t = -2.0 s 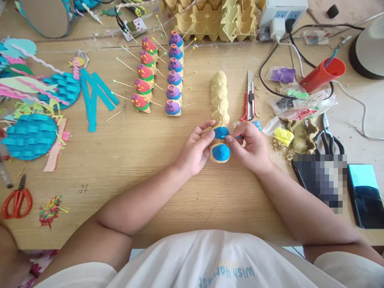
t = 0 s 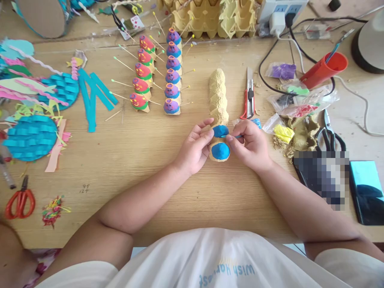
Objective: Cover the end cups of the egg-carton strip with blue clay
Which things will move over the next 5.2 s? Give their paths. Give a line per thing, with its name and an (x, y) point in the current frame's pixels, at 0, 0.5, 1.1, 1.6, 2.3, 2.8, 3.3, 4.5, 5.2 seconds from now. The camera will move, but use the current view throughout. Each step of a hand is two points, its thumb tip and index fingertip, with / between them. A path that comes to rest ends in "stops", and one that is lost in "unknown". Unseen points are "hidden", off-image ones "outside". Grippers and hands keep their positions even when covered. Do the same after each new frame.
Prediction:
small blue sculpting tool: (236, 137) (235, 138) (235, 139) (236, 139) (238, 137) (240, 135) (235, 131) (228, 134) (226, 135)
left hand: (217, 127)/(211, 120) (219, 127)/(211, 124) (219, 127)/(212, 125) (220, 128)/(212, 128) (221, 131)/(214, 126) (223, 133)/(214, 126) (213, 125)/(207, 119) (210, 123)/(207, 119) (210, 123)/(207, 119)
right hand: (222, 136)/(234, 140) (221, 137)/(234, 141) (218, 142)/(232, 143) (222, 140)/(234, 142) (223, 142)/(238, 141) (228, 137)/(241, 138) (226, 136)/(229, 132) (226, 137)/(215, 136) (225, 138)/(221, 134)

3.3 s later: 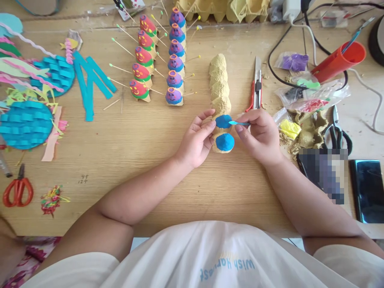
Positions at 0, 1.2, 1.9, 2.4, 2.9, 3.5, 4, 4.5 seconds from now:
small blue sculpting tool: (241, 124) (233, 127) (232, 128) (240, 125) (241, 130) (242, 130) (243, 126) (244, 129)
right hand: (232, 129)/(234, 126) (231, 131)/(219, 129) (231, 131)/(226, 127) (229, 126)/(235, 129) (224, 132)/(236, 126) (221, 134)/(237, 127) (237, 127)/(244, 123) (227, 133)/(238, 127)

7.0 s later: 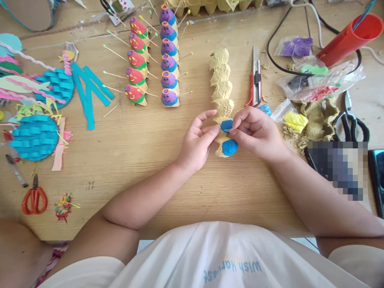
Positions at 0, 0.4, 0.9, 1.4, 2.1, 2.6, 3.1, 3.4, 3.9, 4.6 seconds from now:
right hand: (221, 137)/(236, 129) (221, 138)/(237, 130) (219, 137)/(234, 130) (220, 138)/(234, 131) (221, 136)/(234, 129) (224, 131)/(238, 126) (225, 132)/(239, 125) (229, 130)/(239, 125) (225, 135)/(238, 130) (230, 129)/(243, 124)

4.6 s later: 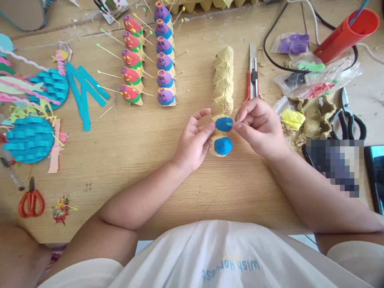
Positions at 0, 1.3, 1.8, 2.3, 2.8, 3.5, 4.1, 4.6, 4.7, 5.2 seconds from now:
egg-carton strip with blue clay: (223, 101) (226, 103) (226, 103) (226, 105) (224, 101) (227, 101) (223, 100) (217, 96) (218, 95) (218, 89)
small blue sculpting tool: (241, 124) (241, 124) (240, 126) (240, 129) (248, 100) (255, 108) (245, 109) (247, 107) (247, 107) (244, 109)
left hand: (218, 119)/(209, 112) (222, 121)/(211, 114) (223, 123)/(212, 114) (226, 124)/(213, 115) (216, 119)/(208, 110) (216, 122)/(211, 110) (208, 118)/(203, 103) (209, 117)/(205, 104) (209, 116)/(206, 105) (216, 118)/(207, 107)
right hand: (226, 127)/(240, 122) (226, 125)/(241, 119) (224, 131)/(238, 126) (222, 134)/(235, 125) (248, 103)/(245, 102) (232, 113)/(245, 120) (235, 105)/(234, 126) (230, 113)/(230, 124) (230, 112)/(230, 122) (231, 115)/(233, 125)

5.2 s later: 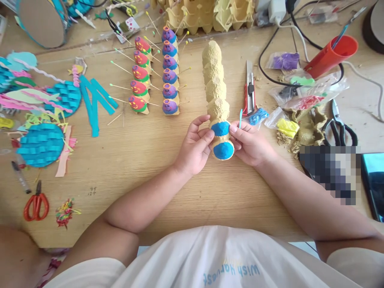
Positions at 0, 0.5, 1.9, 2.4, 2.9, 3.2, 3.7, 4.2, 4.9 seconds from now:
right hand: (229, 125)/(231, 133) (227, 129)/(229, 132) (221, 134)/(226, 134) (220, 134)/(227, 135) (228, 128)/(228, 132) (229, 127)/(232, 133) (226, 128)/(229, 132) (224, 129)/(229, 133) (223, 131)/(226, 133)

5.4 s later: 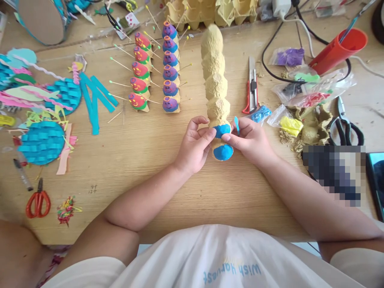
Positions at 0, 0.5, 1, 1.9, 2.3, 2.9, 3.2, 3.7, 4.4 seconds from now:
egg-carton strip with blue clay: (218, 96) (216, 92) (213, 89) (219, 89) (222, 89) stops
small blue sculpting tool: (237, 125) (242, 118) (239, 122) (235, 123) (234, 125) (235, 124) (236, 124) (233, 127) (234, 123)
left hand: (218, 125)/(203, 122) (217, 126)/(205, 120) (216, 128)/(205, 120) (220, 133)/(208, 120) (220, 130)/(210, 116) (224, 132)/(210, 119) (224, 133)/(210, 120) (220, 130)/(209, 115) (217, 128)/(209, 113)
right hand: (219, 137)/(231, 136) (231, 124)/(230, 131) (228, 130)/(232, 136) (224, 134)/(226, 138) (222, 138)/(224, 134) (222, 139)/(229, 138) (221, 135)/(229, 139) (230, 123)/(229, 137) (228, 129)/(227, 136)

